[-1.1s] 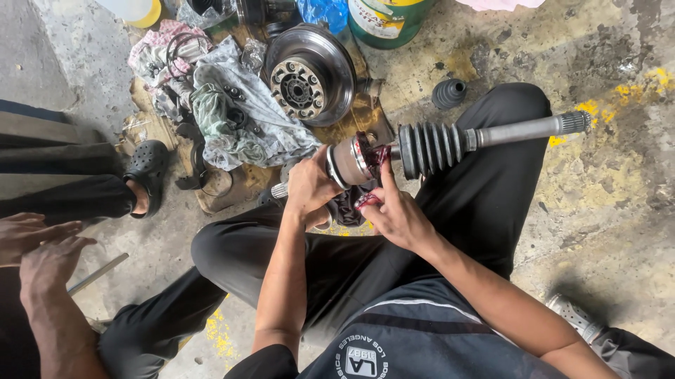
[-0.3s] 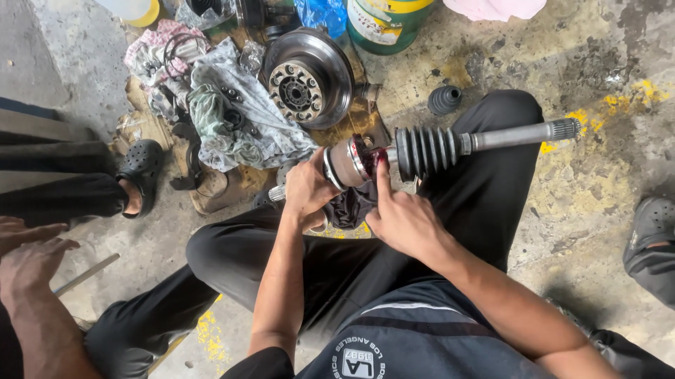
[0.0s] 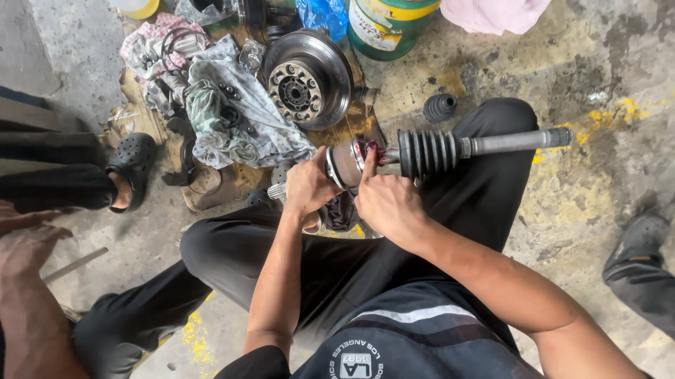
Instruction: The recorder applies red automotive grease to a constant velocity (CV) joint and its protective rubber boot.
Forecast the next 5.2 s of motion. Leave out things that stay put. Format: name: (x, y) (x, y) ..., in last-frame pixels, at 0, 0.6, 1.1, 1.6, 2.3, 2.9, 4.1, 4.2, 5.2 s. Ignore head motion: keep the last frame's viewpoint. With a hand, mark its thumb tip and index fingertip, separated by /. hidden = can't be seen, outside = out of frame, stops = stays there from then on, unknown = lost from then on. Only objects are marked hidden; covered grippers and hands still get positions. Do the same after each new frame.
CV axle with black rubber boot: (418, 154) (415, 148) (379, 153) (359, 151) (387, 140) (384, 148) (361, 136) (357, 131) (356, 138)
left hand: (341, 185)/(327, 150) (338, 186)/(325, 158) (320, 176)/(309, 142) (317, 173)/(302, 138) (315, 171)/(302, 135) (312, 169)/(294, 130) (275, 162)/(275, 131) (278, 157)/(278, 129) (278, 152)/(276, 124)
right hand: (364, 194)/(378, 148) (380, 186)/(379, 140) (375, 142)/(354, 113) (365, 177)/(340, 134) (342, 174)/(347, 123) (470, 27)/outside (412, 17)/(412, 20) (410, 24)/(410, 25) (414, 8)/(411, 11)

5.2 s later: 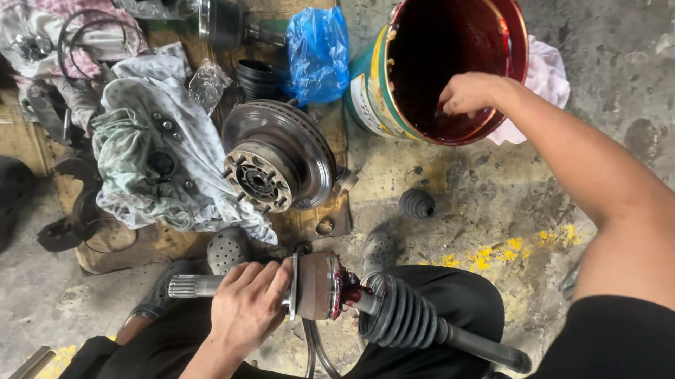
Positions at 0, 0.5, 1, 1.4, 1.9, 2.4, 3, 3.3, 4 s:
CV axle with black rubber boot: (382, 310) (387, 322) (402, 291) (401, 280) (405, 281) (405, 273) (406, 278) (409, 266) (408, 267)
left hand: (282, 287)/(289, 260) (286, 304)/(298, 268) (299, 289)/(306, 257) (309, 291)/(309, 251) (321, 300)/(319, 254) (324, 297)/(323, 246) (327, 298)/(328, 243) (323, 295)/(318, 235) (322, 299)/(323, 243)
right hand: (448, 107)/(442, 103) (437, 125)/(441, 133) (527, 347)/(488, 296) (403, 363)/(378, 293) (348, 341)/(365, 281) (374, 342)/(386, 282) (358, 345)/(374, 286) (354, 339)/(376, 278) (339, 343)/(375, 277)

